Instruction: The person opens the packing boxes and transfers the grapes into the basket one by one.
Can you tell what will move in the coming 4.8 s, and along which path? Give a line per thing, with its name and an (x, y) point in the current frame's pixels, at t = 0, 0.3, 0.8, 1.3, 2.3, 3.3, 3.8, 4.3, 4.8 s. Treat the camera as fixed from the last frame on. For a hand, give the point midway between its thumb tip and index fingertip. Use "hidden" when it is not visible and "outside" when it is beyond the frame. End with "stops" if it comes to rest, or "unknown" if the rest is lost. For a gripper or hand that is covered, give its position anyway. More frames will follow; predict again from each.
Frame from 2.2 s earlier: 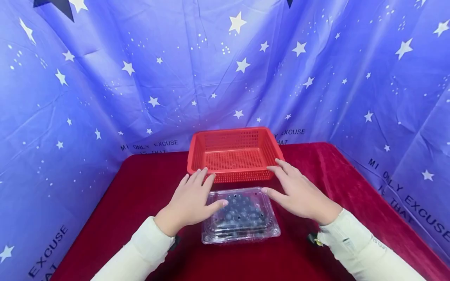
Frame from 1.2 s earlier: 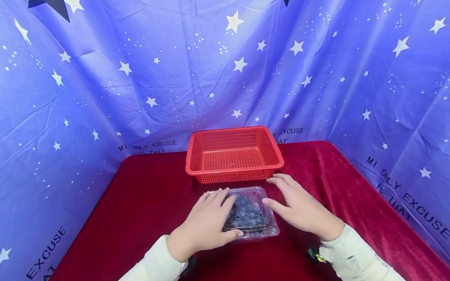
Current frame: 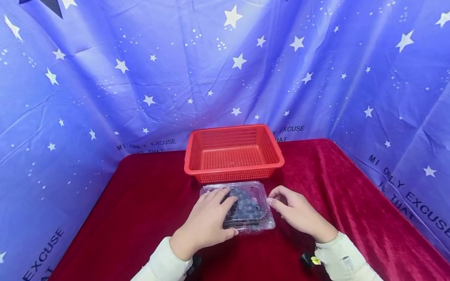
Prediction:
left hand: (243, 215) (250, 218) (266, 218) (273, 222) (277, 229) stops
right hand: (275, 201) (276, 206) (279, 213) (280, 218) (283, 225) (283, 228) stops

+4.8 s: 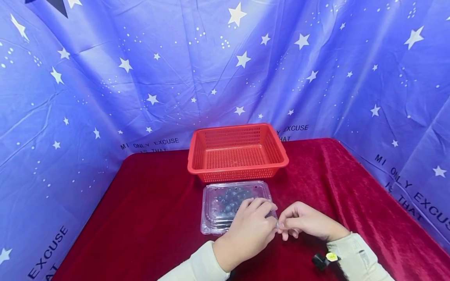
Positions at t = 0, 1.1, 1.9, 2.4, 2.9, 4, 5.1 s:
left hand: (282, 228) (281, 227) (281, 227) (280, 226) (274, 227) (261, 228) (249, 228)

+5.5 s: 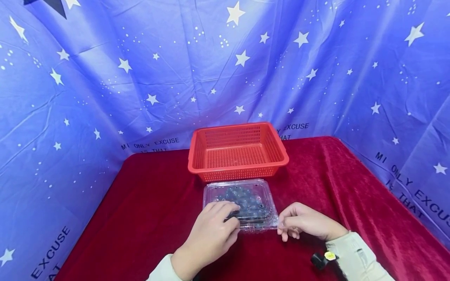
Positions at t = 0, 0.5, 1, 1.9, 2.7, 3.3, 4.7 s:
left hand: (242, 228) (235, 229) (229, 230) (216, 231) (211, 232) (211, 232) (212, 227)

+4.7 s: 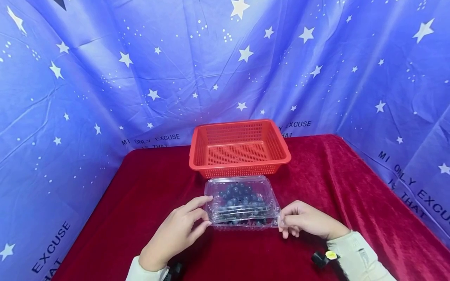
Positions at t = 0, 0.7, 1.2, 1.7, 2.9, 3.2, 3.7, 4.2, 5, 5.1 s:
left hand: (213, 225) (213, 221) (212, 219) (210, 216) (209, 198) (209, 192) (206, 183) (205, 177) (204, 168) (203, 168)
right hand: (289, 229) (289, 228) (289, 227) (288, 226) (291, 217) (289, 211) (282, 204) (273, 197) (263, 194) (263, 194)

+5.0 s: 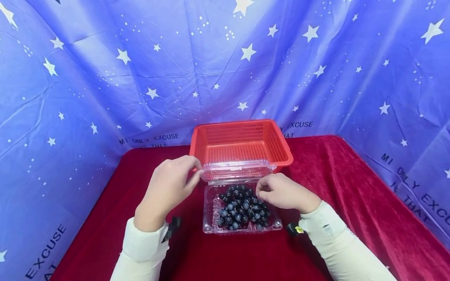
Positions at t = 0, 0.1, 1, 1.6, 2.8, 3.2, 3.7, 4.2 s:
right hand: (264, 197) (264, 197) (264, 197) (265, 197) (275, 212) (271, 213) (266, 215) (266, 219)

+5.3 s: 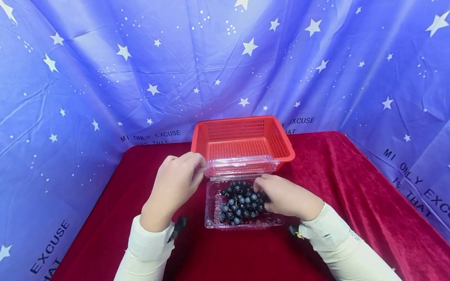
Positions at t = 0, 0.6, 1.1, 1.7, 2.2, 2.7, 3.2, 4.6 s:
right hand: (268, 200) (267, 198) (271, 217) (269, 211) (265, 201) (264, 197) (259, 197) (258, 185)

